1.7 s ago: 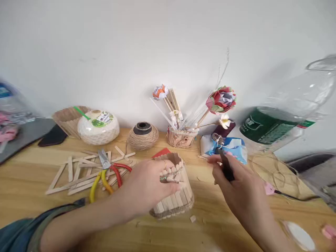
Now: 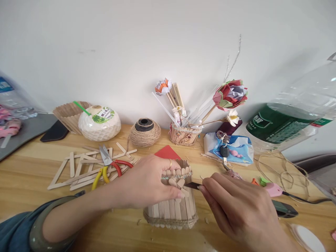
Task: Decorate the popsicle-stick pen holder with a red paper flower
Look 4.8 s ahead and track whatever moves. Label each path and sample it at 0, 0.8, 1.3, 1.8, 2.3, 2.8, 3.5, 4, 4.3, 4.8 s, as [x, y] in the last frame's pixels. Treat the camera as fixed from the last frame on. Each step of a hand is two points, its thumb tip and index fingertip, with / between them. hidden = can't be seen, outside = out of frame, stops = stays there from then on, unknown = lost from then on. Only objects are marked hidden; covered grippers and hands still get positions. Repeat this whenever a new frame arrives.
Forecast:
dark green utility knife: [244, 199] [252, 202] [246, 201] [235, 201] [231, 193] [235, 198] [237, 201] [243, 204] [244, 201] [241, 197]
left hand: [184, 195]/[185, 183] [186, 200]/[173, 194] [189, 197]/[184, 189] [188, 199]/[177, 192] [186, 194]/[179, 188] [184, 188]/[173, 187] [183, 188]/[179, 184] [182, 190]/[172, 191] [181, 188]/[178, 186] [183, 190]/[176, 188]
right hand: [206, 185]/[210, 202] [210, 192]/[216, 212] [205, 192]/[214, 211] [197, 187]/[210, 208] [205, 187]/[201, 192] [209, 189]/[202, 195] [211, 190]/[201, 197] [213, 191]/[209, 209] [217, 193]/[201, 191] [218, 201]/[202, 184]

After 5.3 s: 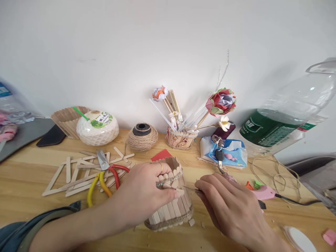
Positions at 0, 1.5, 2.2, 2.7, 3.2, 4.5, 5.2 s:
popsicle-stick pen holder: [169, 196] [166, 189] [171, 203] [174, 200] [168, 186] [161, 164] [159, 160]
dark green utility knife: [228, 197] [230, 197] [229, 196] [221, 194] [205, 198] [217, 196] [211, 198]
left hand: [177, 189]/[172, 190] [171, 186]/[159, 190] [177, 192]/[171, 192] [180, 191]/[178, 191] [175, 187]/[171, 195] [170, 173]/[170, 175] [190, 187]/[194, 191]
right hand: [206, 189]/[197, 191] [202, 192]/[192, 189] [203, 189]/[192, 184] [200, 186]/[199, 186] [189, 188]/[186, 198] [196, 174]/[198, 183] [187, 182]/[194, 199]

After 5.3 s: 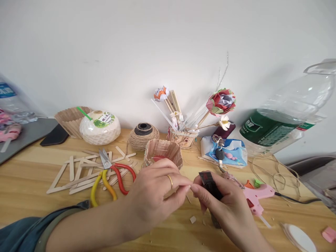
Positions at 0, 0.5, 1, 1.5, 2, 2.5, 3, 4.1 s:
dark green utility knife: [212, 195] [210, 197] [211, 204] [210, 187] [212, 190] [217, 193] [210, 186] [208, 200]
left hand: [188, 182]/[194, 187] [184, 185]/[186, 197] [191, 183]/[197, 196] [200, 199]/[198, 204] [204, 209]/[202, 221] [206, 215]/[204, 224] [203, 201]/[199, 204] [213, 215]/[197, 220]
right hand: [188, 181]/[196, 198] [186, 184]/[195, 199] [191, 182]/[197, 200] [189, 188]/[200, 198] [187, 197]/[203, 196] [191, 216]/[208, 196] [189, 185]/[203, 196] [179, 198]/[190, 185]

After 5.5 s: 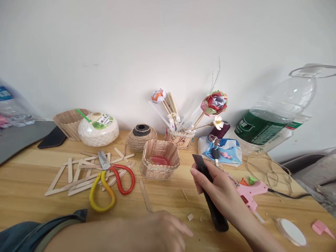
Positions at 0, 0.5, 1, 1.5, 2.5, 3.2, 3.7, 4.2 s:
popsicle-stick pen holder: [160, 160] [162, 161] [170, 185] [166, 172] [172, 183] [175, 195] [179, 197] [178, 188]
dark green utility knife: [211, 194] [211, 173] [225, 187] [226, 187] [223, 188] [217, 189] [214, 176] [217, 176]
right hand: [191, 167]/[195, 179] [199, 168]/[197, 175] [200, 180]/[197, 187] [204, 185]/[193, 186] [206, 192]/[193, 186] [207, 185]/[202, 189] [205, 172]/[203, 179] [208, 173]/[205, 178]

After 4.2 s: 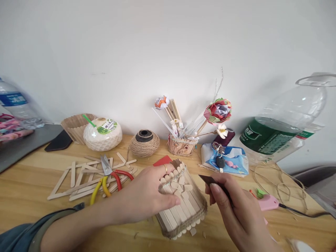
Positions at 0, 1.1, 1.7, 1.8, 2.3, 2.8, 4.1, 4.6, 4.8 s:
popsicle-stick pen holder: [180, 200] [178, 202] [176, 173] [175, 171] [173, 177] [180, 192] [193, 215] [186, 217] [185, 217]
dark green utility knife: [222, 188] [216, 215] [219, 181] [206, 178] [222, 201] [216, 205] [249, 211] [225, 211] [225, 212]
left hand: [182, 200]/[183, 187] [183, 175]/[176, 181] [169, 158]/[165, 163] [168, 157]/[165, 162] [169, 159]/[163, 167] [168, 171]/[169, 172] [170, 188]/[180, 186] [166, 197]/[179, 194] [168, 198]/[181, 199]
right hand: [212, 185]/[208, 190] [207, 185]/[202, 191] [215, 168]/[216, 167] [208, 170]/[211, 165] [222, 164]/[215, 161] [214, 174]/[214, 160] [200, 188]/[200, 182] [190, 200]/[187, 198] [192, 201]/[192, 201]

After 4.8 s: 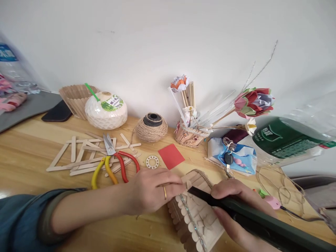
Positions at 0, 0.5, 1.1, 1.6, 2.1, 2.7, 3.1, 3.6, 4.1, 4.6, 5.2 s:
dark green utility knife: [257, 221] [250, 218] [244, 223] [241, 213] [246, 204] [247, 191] [252, 196] [247, 215] [241, 220] [237, 220] [249, 203]
left hand: [178, 189]/[193, 193] [178, 188]/[189, 197] [179, 190]/[186, 194] [180, 189]/[181, 189] stops
right hand: [210, 199]/[214, 200] [207, 200]/[207, 207] [207, 206]/[206, 213] [204, 196]/[207, 203] [202, 195]/[207, 195] [200, 188]/[206, 191] [201, 192]/[208, 195] [204, 197]/[207, 203] [207, 204]/[207, 211] [206, 204]/[204, 215] [202, 192]/[207, 195]

